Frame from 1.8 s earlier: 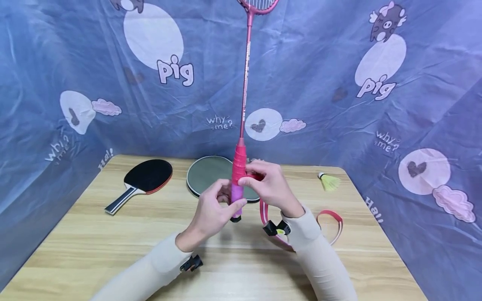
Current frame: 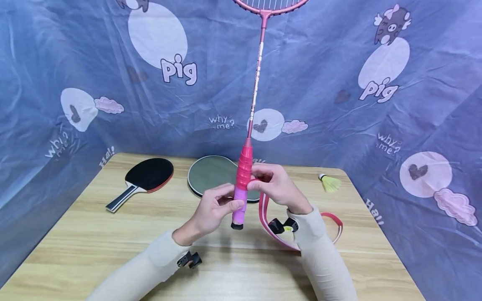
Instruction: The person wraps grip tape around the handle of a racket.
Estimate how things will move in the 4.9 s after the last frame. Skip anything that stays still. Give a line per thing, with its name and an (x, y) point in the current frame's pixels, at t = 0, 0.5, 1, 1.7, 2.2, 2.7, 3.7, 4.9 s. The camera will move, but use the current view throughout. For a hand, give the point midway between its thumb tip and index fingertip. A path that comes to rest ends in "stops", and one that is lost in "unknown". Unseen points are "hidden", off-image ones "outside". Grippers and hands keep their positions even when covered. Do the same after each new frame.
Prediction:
pink badminton racket: (253, 108) (258, 107) (264, 108) (260, 107) (254, 106) (251, 105) (252, 106) (257, 106)

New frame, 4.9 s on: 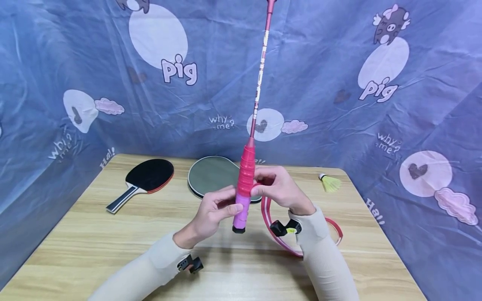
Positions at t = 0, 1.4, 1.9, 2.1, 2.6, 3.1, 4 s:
pink badminton racket: (256, 106) (264, 102) (249, 100) stops
left hand: (250, 203) (244, 191) (243, 191) (243, 191) (246, 193) (248, 196) (250, 201)
right hand: (249, 189) (247, 179) (240, 179) (240, 179) (242, 181) (243, 183) (247, 186)

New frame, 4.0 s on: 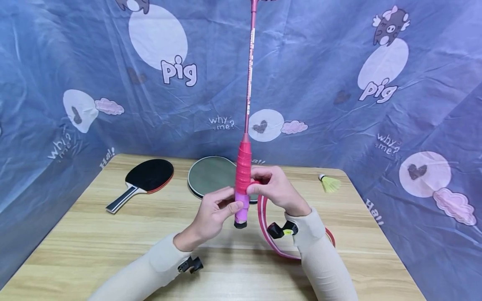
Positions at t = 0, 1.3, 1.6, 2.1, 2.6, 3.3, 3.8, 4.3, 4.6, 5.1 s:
pink badminton racket: (249, 102) (254, 99) (237, 99) (236, 101) (247, 99) (252, 99) (259, 98) (245, 95) (239, 95) (243, 95)
left hand: (250, 201) (245, 191) (245, 193) (243, 194) (244, 195) (248, 200) (246, 193) (245, 196) (245, 196) (249, 202)
right hand: (247, 187) (246, 180) (239, 181) (239, 183) (241, 183) (246, 189) (248, 181) (241, 181) (241, 181) (245, 186)

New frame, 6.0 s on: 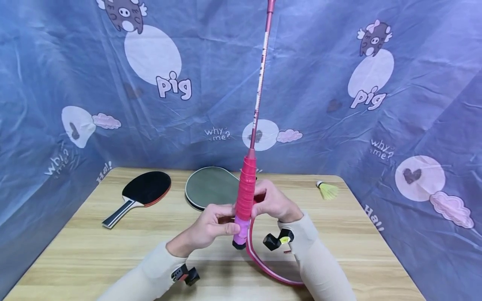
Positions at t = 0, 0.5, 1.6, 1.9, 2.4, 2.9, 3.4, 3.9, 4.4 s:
pink badminton racket: (257, 113) (248, 99) (243, 94) (244, 94) (251, 94) (267, 99) (257, 94) (250, 91) (252, 94)
red grip tape: (250, 237) (252, 223) (253, 219) (254, 220) (253, 222) (248, 225) (248, 220) (254, 220) (257, 220)
left hand: (250, 224) (246, 206) (242, 203) (244, 207) (247, 212) (247, 207) (243, 200) stops
right hand: (250, 212) (242, 191) (241, 184) (242, 187) (247, 192) (249, 193) (241, 184) (239, 186) (241, 190)

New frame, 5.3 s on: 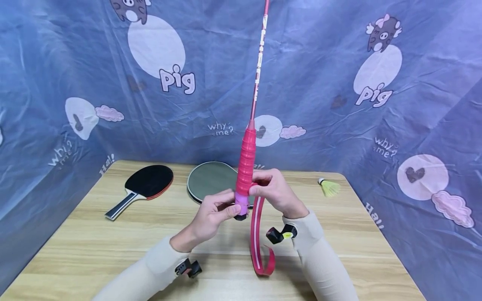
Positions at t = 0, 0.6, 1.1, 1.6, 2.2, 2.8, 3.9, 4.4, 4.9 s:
pink badminton racket: (257, 86) (257, 85) (246, 85) (257, 87) (258, 86) (257, 84) (240, 82) (257, 86) (251, 85)
red grip tape: (256, 217) (251, 215) (249, 219) (251, 218) (251, 217) (250, 218) stops
left hand: (249, 207) (243, 195) (242, 196) (241, 195) (243, 200) (248, 208) (243, 197) stops
right hand: (248, 188) (245, 182) (238, 182) (239, 183) (241, 187) (247, 192) (239, 181) stops

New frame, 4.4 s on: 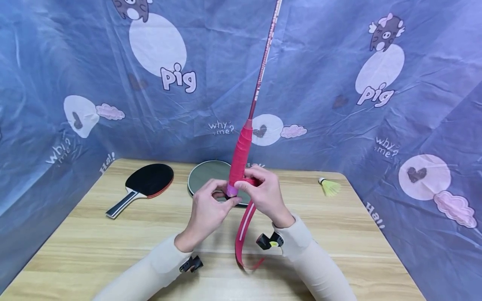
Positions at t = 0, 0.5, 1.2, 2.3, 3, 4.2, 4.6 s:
pink badminton racket: (259, 84) (253, 82) (249, 79) (259, 82) (257, 70) (249, 83) (259, 74)
red grip tape: (246, 217) (249, 217) (251, 216) (241, 239) (250, 209) (246, 216) (250, 216)
left hand: (241, 194) (242, 197) (246, 204) (250, 219) (248, 200) (244, 197) (246, 201)
right hand: (238, 181) (239, 182) (244, 184) (250, 200) (247, 180) (239, 185) (243, 185)

